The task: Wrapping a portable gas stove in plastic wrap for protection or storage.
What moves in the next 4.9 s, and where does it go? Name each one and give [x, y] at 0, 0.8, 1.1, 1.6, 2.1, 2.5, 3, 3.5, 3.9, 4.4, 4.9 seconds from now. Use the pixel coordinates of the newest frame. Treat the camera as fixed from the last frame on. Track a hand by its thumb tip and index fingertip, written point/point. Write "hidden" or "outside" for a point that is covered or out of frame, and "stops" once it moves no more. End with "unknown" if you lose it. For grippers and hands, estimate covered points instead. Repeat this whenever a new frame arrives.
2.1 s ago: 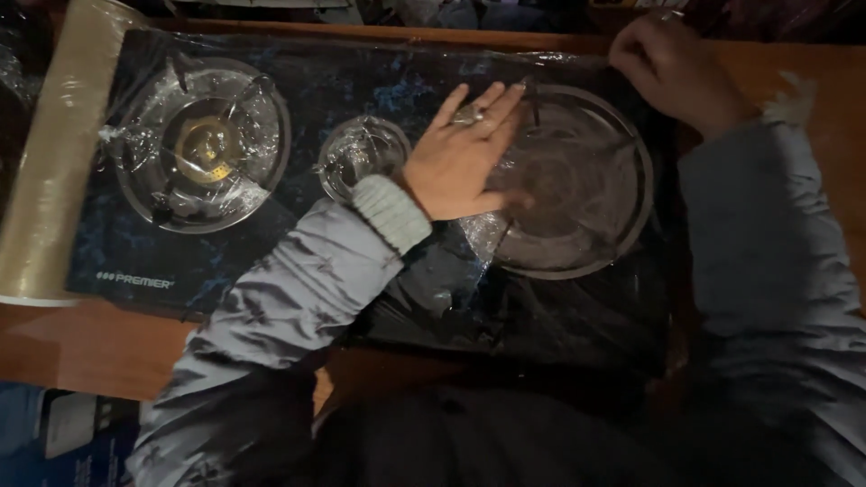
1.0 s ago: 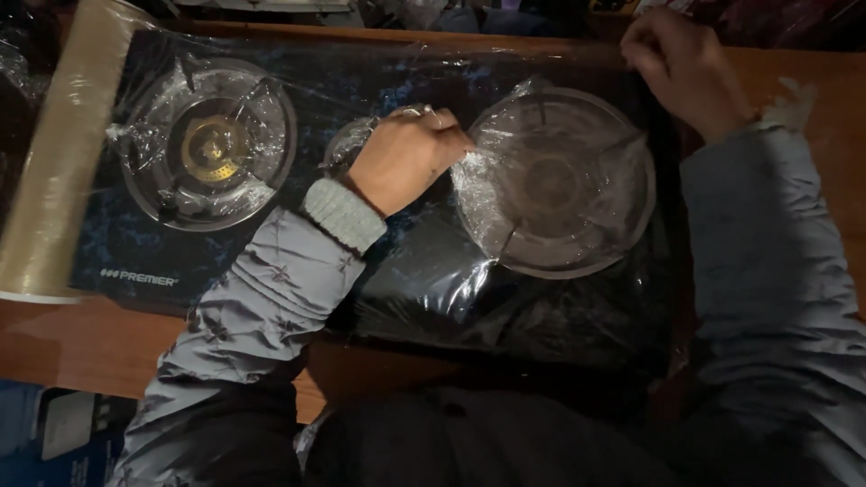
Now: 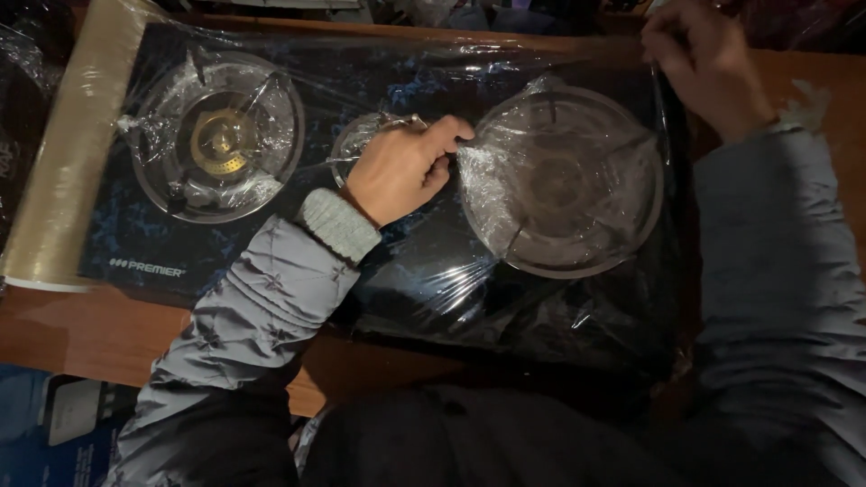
left hand: [441, 159]/[461, 133] [461, 156]/[467, 137] [465, 157]/[467, 141] [460, 150]/[464, 140] [461, 149]/[463, 142] [459, 154]/[462, 145] [457, 154]/[463, 149] [465, 160]/[466, 150] [467, 164]/[469, 152] [482, 105]/[475, 91] [506, 72]/[501, 64]
right hand: [654, 40]/[652, 35] [654, 45]/[653, 40] [649, 51]/[648, 40] [647, 147]/[632, 53] [648, 156]/[625, 83] [664, 143]/[641, 73] [656, 143]/[635, 95] [678, 79]/[684, 78] [686, 84]/[694, 85] [690, 93]/[697, 99] [692, 94]/[693, 99]

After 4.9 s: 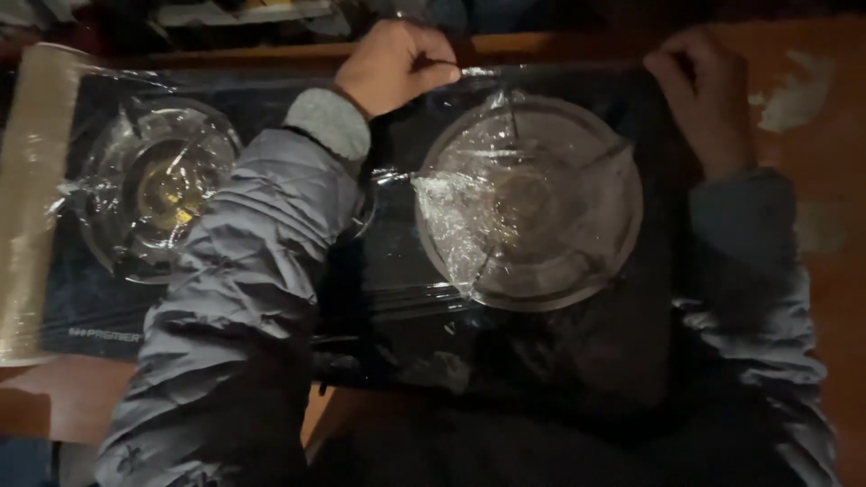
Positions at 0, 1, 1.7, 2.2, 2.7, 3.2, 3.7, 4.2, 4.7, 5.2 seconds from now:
clear plastic wrap sheet: [352, 222] [345, 222] [343, 229] [354, 239] [354, 234] [349, 190] [364, 189] [363, 197] [368, 199] [359, 198]
left hand: [454, 75]/[449, 67] [443, 50]/[435, 45] [437, 67]/[438, 67] unknown
right hand: [657, 64]/[660, 68] [646, 39]/outside [672, 53]/[679, 26] [674, 62]/[667, 47] [660, 102]/[646, 106] [651, 93]/[653, 83] [673, 103]/[658, 105] [710, 126]/[711, 117] [626, 324]/[625, 298] [635, 324]/[628, 311]

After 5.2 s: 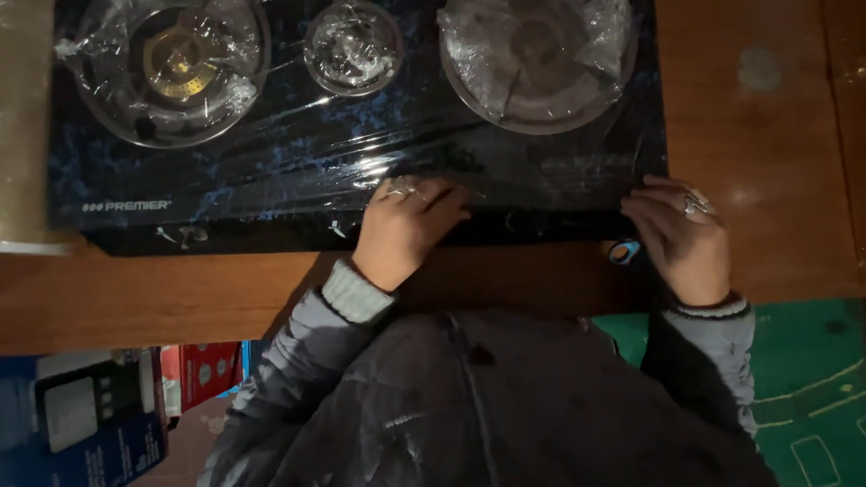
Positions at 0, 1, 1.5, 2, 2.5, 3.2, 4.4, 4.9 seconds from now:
clear plastic wrap sheet: [357, 89] [344, 72] [349, 71] [345, 66] [379, 72] [411, 88] [424, 87] [423, 85]
left hand: [457, 218]/[461, 191] [455, 222]/[475, 191] [456, 225]/[477, 197] [450, 238]/[469, 215] [299, 248]/[309, 220] [251, 241]/[261, 217] [234, 236]/[226, 215] [190, 242]/[195, 217]
right hand: [636, 213]/[632, 199] [646, 214]/[646, 199] [652, 218]/[656, 208] [547, 216]/[544, 186] [502, 205]/[504, 186] [530, 202]/[540, 201] [499, 216]/[501, 203] [498, 214]/[501, 200]

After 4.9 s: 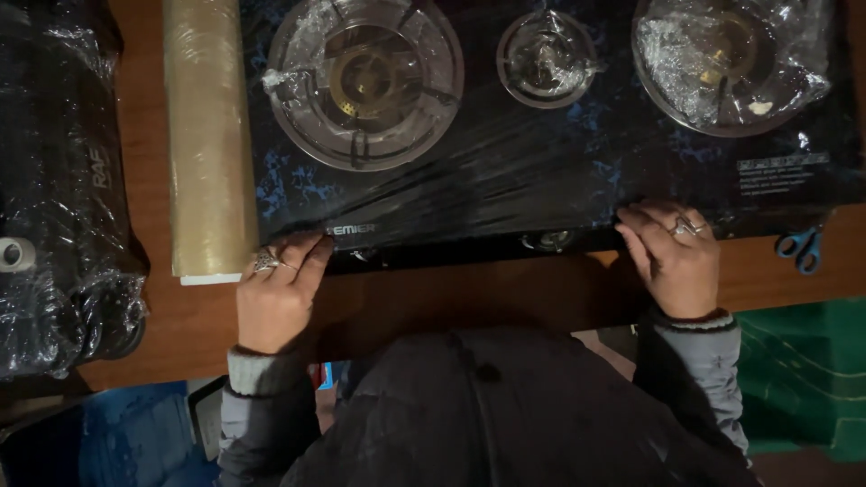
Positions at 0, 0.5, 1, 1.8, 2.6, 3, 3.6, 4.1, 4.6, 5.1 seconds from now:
left hand: [322, 264]/[327, 240] [358, 246]/[372, 220] [417, 255]/[439, 230] [424, 258]/[435, 240] [423, 271]/[440, 247] [423, 266]/[434, 241] [494, 271]/[484, 194] [489, 280]/[494, 211] [472, 259]/[489, 241] [474, 264]/[488, 252]
right hand: [619, 226]/[625, 212] [619, 228]/[624, 214] [541, 250]/[542, 225] [544, 254]/[533, 229] [497, 210]/[514, 118] [461, 215]/[472, 131] [505, 265]/[523, 187] [536, 292]/[557, 247] [560, 286]/[584, 286] [558, 263]/[566, 232]

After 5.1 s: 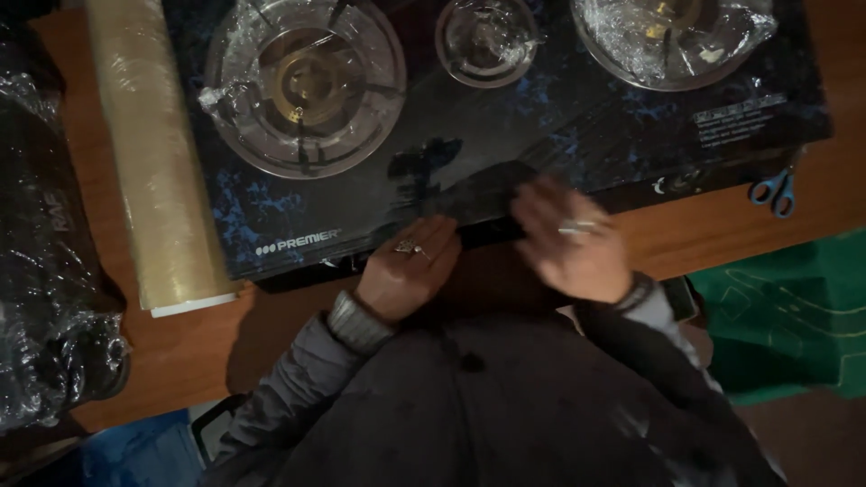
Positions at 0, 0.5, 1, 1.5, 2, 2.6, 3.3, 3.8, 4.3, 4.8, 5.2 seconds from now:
left hand: [444, 254]/[455, 240] [454, 256]/[441, 253] [505, 260]/[498, 198] [489, 251]/[436, 157] [385, 287]/[311, 219] [451, 282]/[406, 202] [434, 287]/[410, 218] [431, 245]/[438, 220] [454, 238]/[458, 216] stops
right hand: [526, 239]/[526, 207] [517, 245]/[501, 205] [551, 228]/[546, 186] [553, 229]/[544, 188] [551, 230]/[541, 191] [483, 236]/[474, 195] [624, 213]/[626, 174] [707, 206]/[749, 180] [667, 201]/[686, 177] [693, 189]/[717, 162] [700, 182]/[723, 160]

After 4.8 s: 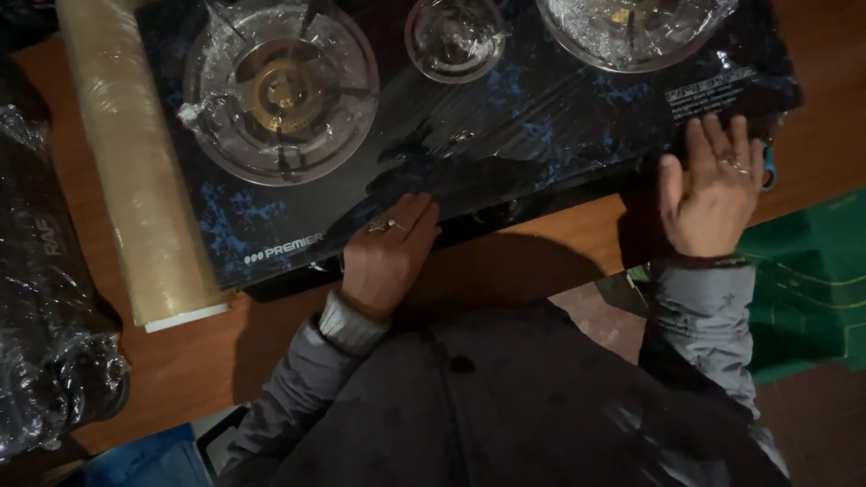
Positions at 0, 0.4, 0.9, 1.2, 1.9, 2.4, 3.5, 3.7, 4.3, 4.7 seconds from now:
clear plastic wrap sheet: [465, 76] [469, 78] [465, 78] [468, 79] [467, 79] [461, 76] [407, 89] [398, 89] [398, 96] [404, 90]
left hand: [433, 231]/[432, 206] [432, 229]/[433, 208] [429, 231]/[430, 210] [432, 232]/[433, 212] [431, 232]/[433, 210] [428, 230]/[428, 209] [466, 220]/[472, 202] [468, 218]/[475, 201] [551, 190]/[554, 170] [549, 186]/[563, 162]
right hand: [669, 158]/[691, 129] [675, 150]/[696, 127] [790, 120]/[793, 117] [811, 110]/[804, 118] [812, 115]/[801, 119] [751, 151]/[758, 117] [687, 151]/[692, 151] [689, 130]/[702, 133] [698, 141]/[706, 140] [670, 195]/[675, 192]

